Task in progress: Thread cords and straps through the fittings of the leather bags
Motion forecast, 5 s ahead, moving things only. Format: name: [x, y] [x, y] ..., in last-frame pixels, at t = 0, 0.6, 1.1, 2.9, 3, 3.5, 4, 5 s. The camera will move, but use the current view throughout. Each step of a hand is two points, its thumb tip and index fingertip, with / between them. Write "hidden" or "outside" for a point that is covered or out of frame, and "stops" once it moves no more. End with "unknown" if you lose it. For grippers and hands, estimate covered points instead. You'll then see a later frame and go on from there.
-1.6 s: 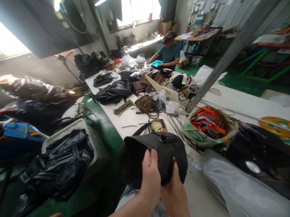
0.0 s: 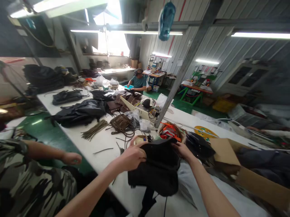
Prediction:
black leather backpack: [155, 169] [149, 169] [147, 168] [140, 167] [142, 168] [147, 162] stops
black drawstring cord: [165, 205] [165, 205] [165, 205] [150, 139] [146, 151] [153, 186] [154, 190] [155, 196]
left hand: [145, 158]/[145, 161] [136, 154]/[132, 155] [129, 151]/[128, 150] [136, 158]/[144, 157] [140, 156]/[148, 153] [146, 158]/[149, 153] [133, 161]/[136, 164] [139, 154]/[140, 156]
right hand: [170, 143]/[172, 145] [170, 161]/[169, 162] [171, 160]/[170, 160] [152, 141]/[150, 136] [147, 155]/[143, 154] [151, 184]/[147, 185] unknown

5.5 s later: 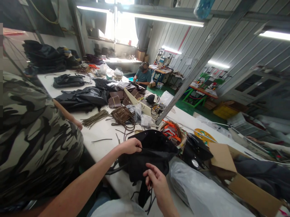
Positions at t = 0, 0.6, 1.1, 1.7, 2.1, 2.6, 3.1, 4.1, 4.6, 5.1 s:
black drawstring cord: [150, 192] [147, 192] [135, 192] [132, 190] [131, 189] [131, 188] [135, 190] hidden hidden [171, 212]
left hand: [140, 151]/[141, 152] [140, 152]/[142, 152] [140, 152]/[142, 152] [140, 151]/[142, 152] [140, 152]/[142, 152] [140, 152]/[142, 152] [142, 150]/[139, 157] [135, 145]/[135, 148] [146, 162]/[146, 161] [146, 172]/[145, 174]
right hand: [147, 168]/[147, 163] [145, 165]/[144, 167] [144, 163]/[143, 164] [143, 155]/[141, 162] [141, 156]/[140, 160] [142, 156]/[142, 159] [140, 155]/[138, 160] unknown

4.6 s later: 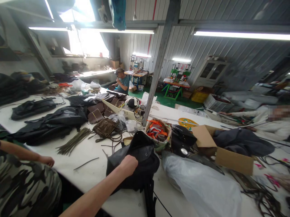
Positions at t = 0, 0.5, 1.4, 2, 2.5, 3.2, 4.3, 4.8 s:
black leather backpack: [135, 164] [135, 167] [138, 168] [136, 168] [135, 171] stops
black drawstring cord: hidden [163, 211] [145, 155] [143, 148] [148, 144] [147, 162] [147, 172] [146, 176]
left hand: [134, 169]/[134, 168] [134, 180]/[133, 182] [147, 159]/[144, 161] [147, 161]/[145, 167] [146, 162]/[143, 167] [150, 166]/[150, 167] [150, 169]/[147, 172] [152, 175]/[149, 175]

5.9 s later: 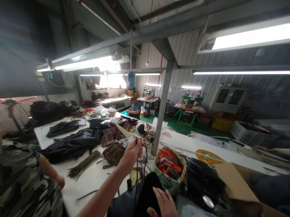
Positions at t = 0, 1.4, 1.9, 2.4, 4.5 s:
black leather backpack: [140, 199] [138, 204] hidden hidden [136, 200]
black drawstring cord: [137, 166] [142, 135] [136, 136] [142, 148] [125, 158]
left hand: [143, 139]/[142, 145] [150, 89]/[148, 91] [155, 87]/[150, 97] [167, 89]/[155, 105] [126, 108]/[123, 118]
right hand: [150, 207]/[151, 188] [156, 176]/[149, 170] unknown

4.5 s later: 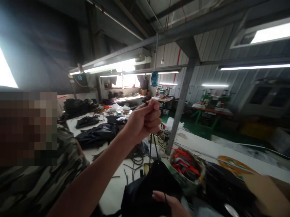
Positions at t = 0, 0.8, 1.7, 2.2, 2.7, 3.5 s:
black leather backpack: [152, 192] [151, 201] [152, 197] [152, 197] [148, 183] [155, 198]
black drawstring cord: [153, 145] [163, 152] [162, 147] [164, 141] [146, 147] [173, 191]
left hand: [157, 103]/[157, 110] [178, 124]/[175, 134] [170, 133]/[175, 137] [167, 133]/[169, 130] [141, 145]/[136, 151] [138, 176]/[135, 178]
right hand: outside/[157, 193] [165, 175]/[164, 170] [192, 189]/[190, 188] [164, 136]/[162, 140] [153, 150]/[154, 156] [154, 193]/[148, 191]

